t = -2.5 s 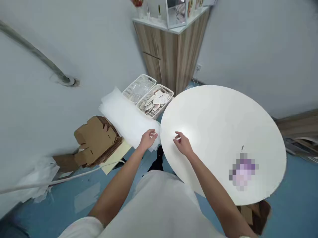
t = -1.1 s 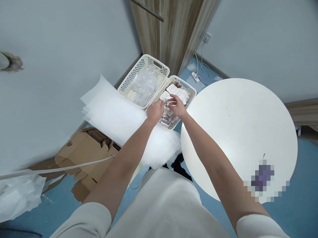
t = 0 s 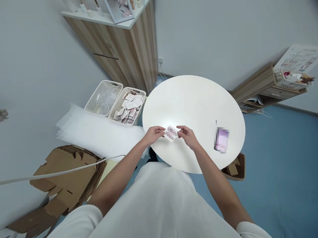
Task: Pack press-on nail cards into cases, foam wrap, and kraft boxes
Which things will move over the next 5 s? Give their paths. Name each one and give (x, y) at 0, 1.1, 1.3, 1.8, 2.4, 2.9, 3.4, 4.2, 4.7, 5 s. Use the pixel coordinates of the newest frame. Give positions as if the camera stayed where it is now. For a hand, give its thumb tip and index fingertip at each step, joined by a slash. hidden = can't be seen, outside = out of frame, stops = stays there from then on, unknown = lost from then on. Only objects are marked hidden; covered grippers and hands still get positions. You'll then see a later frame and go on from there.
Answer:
pink press-on nail card: (170, 134) (198, 144) (196, 144) (188, 139) (160, 125) (154, 116) (153, 114) stops
left hand: (166, 133)/(166, 131) (194, 152)/(195, 136) (192, 151)/(193, 136) (183, 146)/(187, 132) (156, 130)/(158, 121) (150, 119)/(152, 111) (149, 118)/(152, 111) (149, 117)/(151, 109) (147, 134)/(148, 129) (151, 146)/(151, 140)
right hand: (178, 132)/(176, 128) (203, 153)/(203, 139) (200, 152)/(201, 138) (192, 148)/(194, 135) (163, 131)/(165, 122) (156, 121)/(158, 113) (155, 120)/(158, 113) (155, 118)/(161, 111) (166, 140)/(166, 136) (170, 149)/(168, 146)

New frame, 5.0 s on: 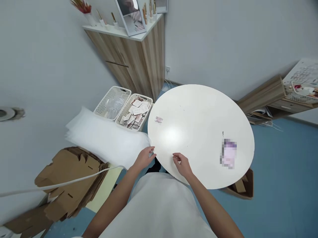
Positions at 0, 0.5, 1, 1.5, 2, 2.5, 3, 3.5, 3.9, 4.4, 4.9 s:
clear plastic hinged case: hidden hidden hidden (108, 111) (109, 113) (124, 118) (189, 156) (210, 168) (202, 157) (199, 155) (204, 159)
left hand: (155, 153)/(155, 147) (138, 152)/(135, 146) (113, 126)/(108, 123) (107, 116)/(107, 113) (108, 116)/(108, 112) (121, 120)/(121, 114) (185, 155)/(184, 149) (204, 163)/(201, 160) (197, 158)/(197, 149) (193, 165)/(197, 145) (199, 169)/(203, 150)
right hand: (175, 158)/(173, 155) (154, 152)/(151, 149) (120, 125)/(119, 121) (110, 112)/(110, 106) (106, 110)/(104, 109) (125, 111)/(129, 111) (192, 173)/(195, 158) (214, 181)/(214, 170) (211, 163)/(210, 158) (200, 168)/(204, 156) (207, 172)/(209, 161)

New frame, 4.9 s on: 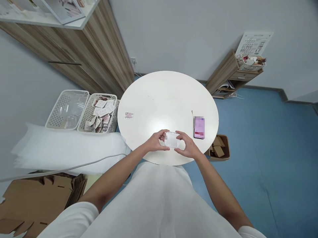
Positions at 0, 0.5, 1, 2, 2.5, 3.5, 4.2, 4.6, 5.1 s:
clear plastic hinged case: (172, 139) (176, 138) (177, 134) (173, 133) (170, 135) (171, 134) stops
left hand: (169, 150)/(171, 132) (175, 149)/(174, 131) (173, 140)/(172, 128) (168, 140)/(167, 134) (164, 140)/(165, 136) (165, 142)/(163, 136) (131, 129)/(129, 124) (125, 119)/(126, 112) (126, 119)/(128, 114)
right hand: (176, 151)/(176, 140) (180, 148)/(181, 138) (183, 140)/(182, 132) (180, 137)/(181, 130) (175, 143)/(174, 136) (177, 145)/(177, 137) (154, 134)/(153, 128) (133, 121)/(136, 114) (133, 122)/(135, 114)

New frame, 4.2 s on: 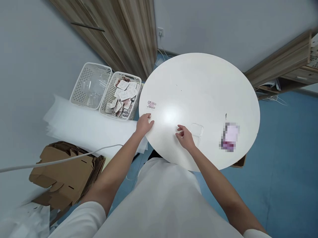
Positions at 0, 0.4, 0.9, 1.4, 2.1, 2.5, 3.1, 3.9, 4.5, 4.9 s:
pink press-on nail card: (152, 105) (152, 105) (152, 106) (154, 106) (164, 117) (181, 130) (196, 141) (193, 140) (192, 145) (196, 150)
clear plastic hinged case: (196, 134) (196, 134) (196, 134) (196, 134) (196, 134) (196, 134) (196, 134) (196, 134) (195, 140) (198, 144)
left hand: (153, 121)/(152, 114) (147, 108)/(149, 100) (148, 109)/(151, 102) (148, 110)/(151, 101) (161, 124)/(160, 109) (176, 137)/(177, 123) (189, 148)/(192, 137) (188, 147)/(189, 134) (189, 146)/(189, 141) (192, 149)/(189, 144)
right hand: (178, 134)/(178, 126) (156, 113)/(160, 104) (155, 113)/(158, 104) (156, 112)/(159, 103) (166, 124)/(169, 113) (185, 139)/(187, 126) (199, 149)/(200, 139) (197, 147)/(199, 137) (198, 151)/(197, 140) (204, 155)/(203, 145)

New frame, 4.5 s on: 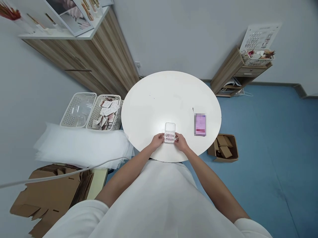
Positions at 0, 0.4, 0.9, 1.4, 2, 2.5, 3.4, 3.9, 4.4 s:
pink press-on nail card: (169, 138) (170, 140) (176, 142) (177, 139) (174, 138) (171, 137) (140, 126) (132, 116) (131, 115)
clear plastic hinged case: (170, 133) (170, 134) (176, 137) (177, 138) (174, 138) (171, 137) (140, 126) (132, 116) (131, 115)
left hand: (165, 139)/(166, 136) (166, 139)/(165, 137) (171, 142)/(170, 139) (171, 140)/(170, 137) (170, 142)/(168, 140) (168, 142)/(166, 140) (138, 133)/(136, 123) (129, 123)/(128, 115) (129, 122)/(128, 115)
right hand: (176, 143)/(173, 134) (177, 142)/(176, 134) (182, 134)/(179, 132) (185, 138)/(182, 132) (180, 141)/(181, 135) (176, 140)/(178, 136) (145, 133)/(146, 121) (136, 121)/(137, 112) (135, 120)/(138, 113)

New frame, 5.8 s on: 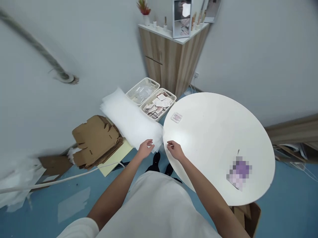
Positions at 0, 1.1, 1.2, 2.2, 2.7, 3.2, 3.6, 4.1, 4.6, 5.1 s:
white foam wrap sheet: (131, 120) (131, 120) (130, 119) (130, 126) (155, 130) (192, 146) (200, 149) stops
left hand: (153, 146)/(153, 141) (130, 140)/(125, 136) (132, 140)/(125, 134) (125, 136)/(122, 132) (150, 141)/(144, 131) (185, 150)/(180, 135) (187, 151)/(186, 139) (189, 156)/(192, 146) (187, 159)/(192, 149) (171, 123)/(171, 114)
right hand: (168, 147)/(166, 143) (133, 134)/(132, 134) (133, 131)/(133, 131) (141, 124)/(139, 122) (171, 139)/(168, 134) (206, 170)/(212, 163) (208, 174)/(213, 166) (201, 172)/(207, 162) (198, 170)/(204, 161) (183, 133)/(186, 127)

